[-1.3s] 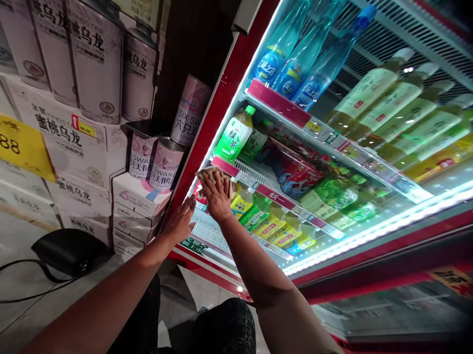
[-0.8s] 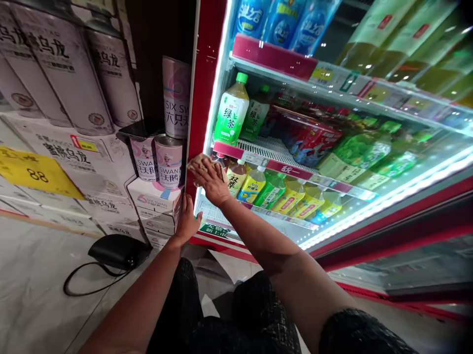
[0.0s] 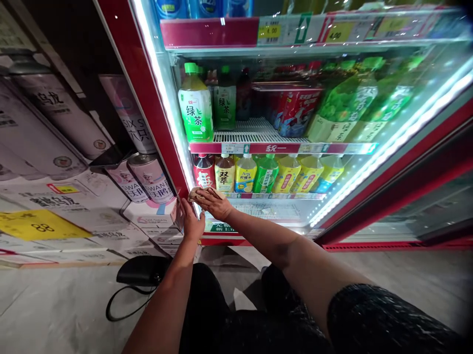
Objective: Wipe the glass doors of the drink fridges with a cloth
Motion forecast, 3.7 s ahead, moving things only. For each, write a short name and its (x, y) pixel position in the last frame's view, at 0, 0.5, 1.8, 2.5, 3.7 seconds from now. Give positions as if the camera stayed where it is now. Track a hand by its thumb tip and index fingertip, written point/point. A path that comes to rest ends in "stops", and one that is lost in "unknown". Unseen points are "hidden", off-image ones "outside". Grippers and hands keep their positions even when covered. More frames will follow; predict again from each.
brownish cleaning cloth: (198, 195) (207, 186) (261, 188) (285, 190) (342, 202)
left hand: (201, 212)/(183, 198) (211, 208)/(195, 188) (224, 200)/(203, 181) (227, 200)/(202, 182) (245, 198)/(216, 179)
right hand: (203, 204)/(191, 199) (213, 199)/(199, 191) (257, 199)/(247, 187) (275, 200)/(272, 187) (328, 198)/(344, 194)

